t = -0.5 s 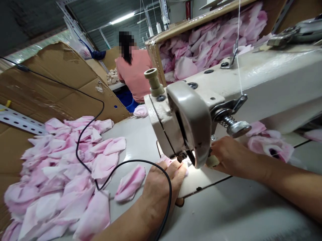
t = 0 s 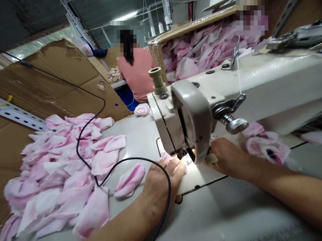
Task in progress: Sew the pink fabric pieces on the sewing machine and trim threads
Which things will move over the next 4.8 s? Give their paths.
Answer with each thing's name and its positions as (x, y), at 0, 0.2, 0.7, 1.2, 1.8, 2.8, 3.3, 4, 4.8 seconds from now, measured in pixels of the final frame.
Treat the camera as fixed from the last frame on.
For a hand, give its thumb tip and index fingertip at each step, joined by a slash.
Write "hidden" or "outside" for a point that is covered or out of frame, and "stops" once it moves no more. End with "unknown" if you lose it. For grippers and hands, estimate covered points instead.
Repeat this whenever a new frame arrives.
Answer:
pink fabric workpiece: (172, 163) (172, 162) (171, 155) (170, 154) (173, 161) (177, 160) (177, 160) (174, 158) (172, 157)
left hand: (177, 179)/(187, 166) (180, 178)/(186, 171) (182, 180)/(186, 164) (177, 172)/(184, 164) (168, 166)/(174, 166) (185, 166)/(183, 167) (184, 168)/(184, 167) (182, 175)/(188, 167) (182, 170)/(188, 164)

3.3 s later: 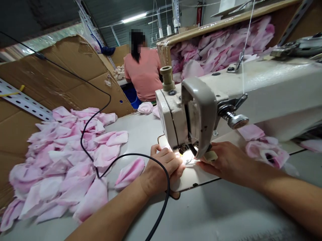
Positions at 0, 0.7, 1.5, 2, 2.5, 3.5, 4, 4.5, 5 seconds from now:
pink fabric workpiece: (177, 157) (174, 155) (172, 154) (173, 155) (173, 153) (177, 158) (176, 155) (173, 147) (173, 146)
small pink fabric scrap: (270, 141) (270, 141) (270, 141) (270, 141) (270, 141) (270, 141) (270, 141) (270, 141) (282, 142)
metal tweezers: (193, 162) (191, 165) hidden hidden hidden (188, 164) (190, 163) (188, 150) hidden
left hand: (183, 165)/(184, 165) (181, 172)/(187, 164) (181, 167)/(187, 163) (181, 166)/(186, 164) (179, 169)/(188, 160) (176, 167)/(182, 163) (185, 183)/(185, 164) (174, 160)/(182, 155) (178, 158)/(184, 158)
right hand: (199, 158)/(202, 164) (197, 159)/(202, 167) (202, 158)/(208, 166) (204, 154)/(205, 159) (203, 154)/(206, 159) (195, 159)/(195, 164) (195, 158)/(199, 164) (193, 153)/(195, 150) (279, 143)/(276, 144)

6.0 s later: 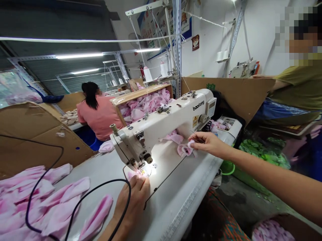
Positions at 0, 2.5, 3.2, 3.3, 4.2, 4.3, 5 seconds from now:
pink fabric workpiece: (136, 175) hidden (134, 186) stops
small pink fabric scrap: (191, 143) hidden (136, 214) (141, 220) (170, 225) (168, 220) (152, 192)
metal tweezers: hidden (139, 188) (144, 209) (151, 213) (180, 235) (176, 230) (170, 187)
right hand: (189, 144)/(189, 144) (134, 201)/(141, 195) (139, 227)/(147, 220) (144, 231)/(155, 224) (183, 228)/(170, 236) (180, 224)/(166, 231) (169, 190)/(172, 199)

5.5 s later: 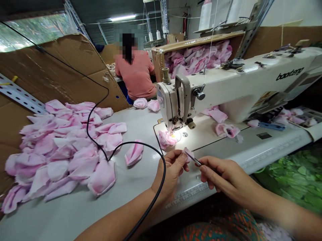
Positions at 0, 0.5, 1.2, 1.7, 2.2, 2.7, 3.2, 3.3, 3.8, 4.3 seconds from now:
small pink fabric scrap: (188, 155) (191, 145) (182, 140) (180, 141) (177, 145) (176, 142) stops
metal tweezers: (200, 165) (214, 166) (202, 153) (197, 155) (193, 162) (188, 140) (185, 138) stops
left hand: (190, 154)/(190, 158) (173, 152)/(174, 147) (170, 157)/(176, 146) (172, 147)/(177, 149) (177, 145)/(174, 152) (177, 147)/(179, 150) (177, 147)/(181, 145) stops
right hand: (200, 168)/(201, 177) (197, 155)/(205, 165) (186, 141)/(190, 146) (182, 145)/(186, 151) (179, 148)/(180, 156) (192, 142)/(197, 146) (191, 136)/(196, 140) (191, 137)/(196, 141) (190, 137)/(196, 141) (188, 138)/(191, 142)

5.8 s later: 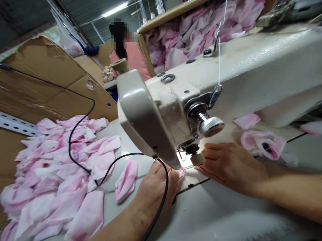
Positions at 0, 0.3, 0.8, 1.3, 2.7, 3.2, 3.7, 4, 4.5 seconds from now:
metal tweezers: (190, 167) (190, 167) (190, 168) (189, 168) (185, 159) stops
left hand: (179, 177)/(183, 176) (177, 178)/(184, 175) (178, 178)/(186, 172) (178, 174)/(180, 175) (178, 172)/(181, 169) (178, 171)/(183, 170) stops
right hand: (196, 162)/(209, 173) (196, 162)/(208, 172) (197, 163)/(208, 172) (195, 165)/(205, 172) (198, 156)/(207, 161) unknown

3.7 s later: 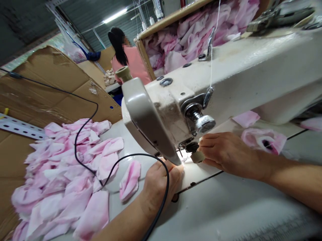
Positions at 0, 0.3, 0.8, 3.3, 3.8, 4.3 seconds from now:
right hand: (200, 152)/(209, 161) (203, 153)/(207, 159) (197, 156)/(203, 162) (202, 148)/(206, 159) (199, 148)/(203, 156) (198, 152)/(205, 158)

